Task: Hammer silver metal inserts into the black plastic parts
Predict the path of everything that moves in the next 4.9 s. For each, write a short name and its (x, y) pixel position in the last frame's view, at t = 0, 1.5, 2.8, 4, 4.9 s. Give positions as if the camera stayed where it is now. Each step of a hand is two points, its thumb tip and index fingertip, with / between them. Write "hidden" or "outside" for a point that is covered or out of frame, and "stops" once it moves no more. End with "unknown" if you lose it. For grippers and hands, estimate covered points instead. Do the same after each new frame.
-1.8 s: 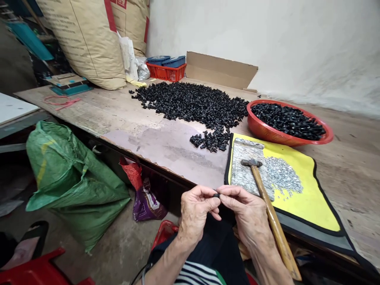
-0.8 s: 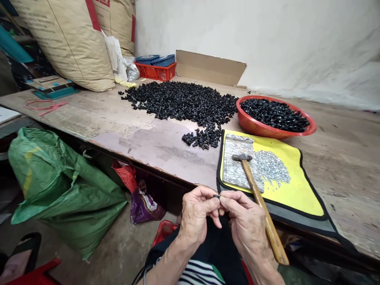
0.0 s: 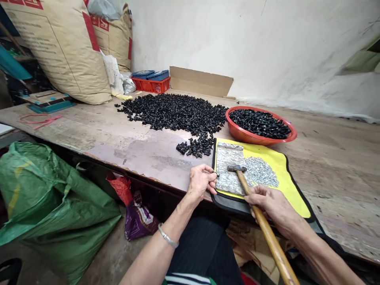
wooden-handled hammer: (256, 210) (253, 190) (255, 193) (254, 200) (254, 200)
small black plastic part: (217, 175) (216, 176) (216, 176) (222, 199) hidden
left hand: (220, 175)/(214, 173) (217, 179)/(215, 176) (217, 181)/(215, 170) (220, 201)/(218, 188) (219, 203)/(218, 197)
right hand: (246, 196)/(251, 197) (250, 200)/(250, 186) (247, 204)/(247, 188) (224, 207)/(221, 199) (273, 118)/(268, 128)

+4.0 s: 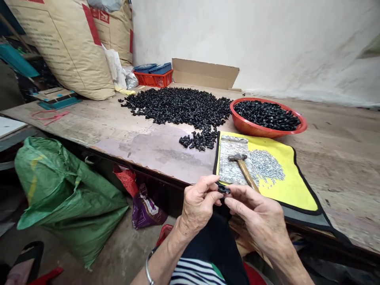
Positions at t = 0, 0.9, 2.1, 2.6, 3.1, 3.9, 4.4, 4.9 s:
small black plastic part: hidden hidden hidden hidden (204, 163) (217, 191) stops
left hand: (221, 191)/(220, 179) (221, 194)/(219, 188) (195, 146)/(193, 145) (191, 150)/(192, 151) (204, 166)/(200, 164) (222, 194)/(218, 191) (215, 189)/(211, 189) (216, 190)/(211, 190)
right hand: (225, 197)/(223, 189) (280, 107)/(274, 118) unknown

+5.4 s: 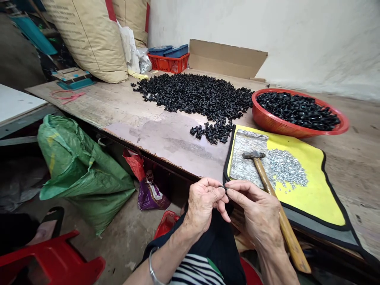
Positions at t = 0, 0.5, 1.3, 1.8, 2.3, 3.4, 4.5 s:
wooden-handled hammer: (273, 197) (273, 197) (273, 197) (273, 197) (272, 193) (282, 180) (294, 178)
small black plastic part: (225, 188) (224, 193) (228, 194) (239, 196) (231, 165) (232, 160) (231, 160)
left hand: (228, 187)/(223, 188) (225, 189)/(222, 192) (230, 197)/(225, 194) (243, 199)/(237, 195) (235, 166)/(227, 163) (233, 163)/(229, 160) (231, 164)/(226, 155)
right hand: (229, 189)/(230, 188) (226, 191)/(228, 192) (231, 195)/(233, 195) (243, 195)/(243, 196) (266, 188)/(271, 190) (277, 190)/(276, 176) (281, 189)/(285, 169)

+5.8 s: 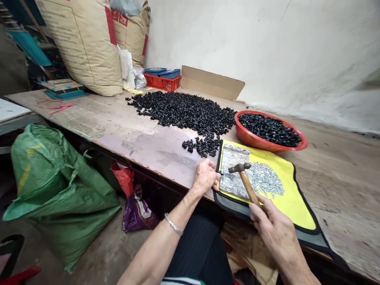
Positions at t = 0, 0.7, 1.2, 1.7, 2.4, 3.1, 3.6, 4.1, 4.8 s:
wooden-handled hammer: (254, 199) (254, 199) (260, 209) stops
small black plastic part: (220, 173) (222, 190) (222, 192) (258, 144) hidden hidden hidden hidden hidden
small black plastic part: hidden hidden hidden hidden hidden hidden (216, 192) (217, 194) (221, 202)
left hand: (221, 177)/(216, 168) (223, 193)/(215, 183) (220, 195)/(218, 188) (218, 194)/(220, 186) (205, 154)/(208, 153) (215, 149)/(214, 151) (216, 186)/(212, 190) (215, 194)/(211, 195) (222, 201)/(215, 200)
right hand: (250, 203)/(249, 195) (259, 201)/(252, 196) (226, 191)/(228, 204) (263, 141)/(265, 151) (238, 163)/(236, 167) (253, 177)/(254, 184) (231, 195)/(230, 201) (227, 196)/(224, 193) (225, 200)/(223, 200)

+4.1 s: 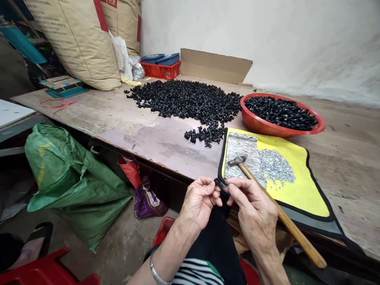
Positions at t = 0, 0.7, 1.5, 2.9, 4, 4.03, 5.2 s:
wooden-handled hammer: (270, 200) (270, 200) (270, 200) (266, 200) (260, 186) (261, 185) (250, 186)
small black plastic part: (220, 184) (224, 191) (218, 190) (226, 165) stops
left hand: (218, 183)/(214, 184) (225, 190)/(218, 190) (224, 193)/(221, 193) (225, 165)/(224, 163) (224, 166)/(222, 163) (224, 166)/(222, 164) (223, 167)/(219, 159)
right hand: (230, 185)/(227, 182) (228, 189)/(227, 189) (222, 190)/(224, 191) (260, 195)/(268, 200) (260, 187)/(260, 187) (261, 187)/(261, 185) (256, 190)/(256, 182)

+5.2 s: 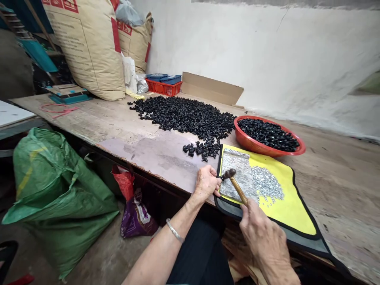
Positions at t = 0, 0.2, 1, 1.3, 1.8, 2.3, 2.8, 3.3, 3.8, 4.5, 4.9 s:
wooden-handled hammer: (245, 202) (253, 200) (252, 204) stops
small black plastic part: (223, 178) (222, 179) (228, 194) (227, 189) hidden hidden hidden hidden hidden hidden hidden
small black plastic part: hidden hidden hidden hidden hidden hidden (221, 189) (224, 208) (221, 211) (221, 210) (224, 208)
left hand: (220, 181)/(217, 174) (221, 181)/(216, 175) (227, 194)/(222, 188) (228, 191)/(222, 185) (201, 169)/(203, 170) (204, 159)/(207, 158) (225, 190)/(219, 188) (230, 213)/(225, 209) (227, 215)/(224, 213) (226, 212)/(222, 211) (225, 206)/(220, 205)
right hand: (251, 206)/(251, 198) (249, 200)/(247, 196) (232, 191)/(234, 205) (231, 189)/(232, 198) (275, 148)/(276, 154) (267, 187)/(265, 189) (263, 207)/(259, 208) (230, 209)/(229, 206) (225, 212)/(227, 210) (223, 210)/(227, 209) (232, 206)/(232, 202)

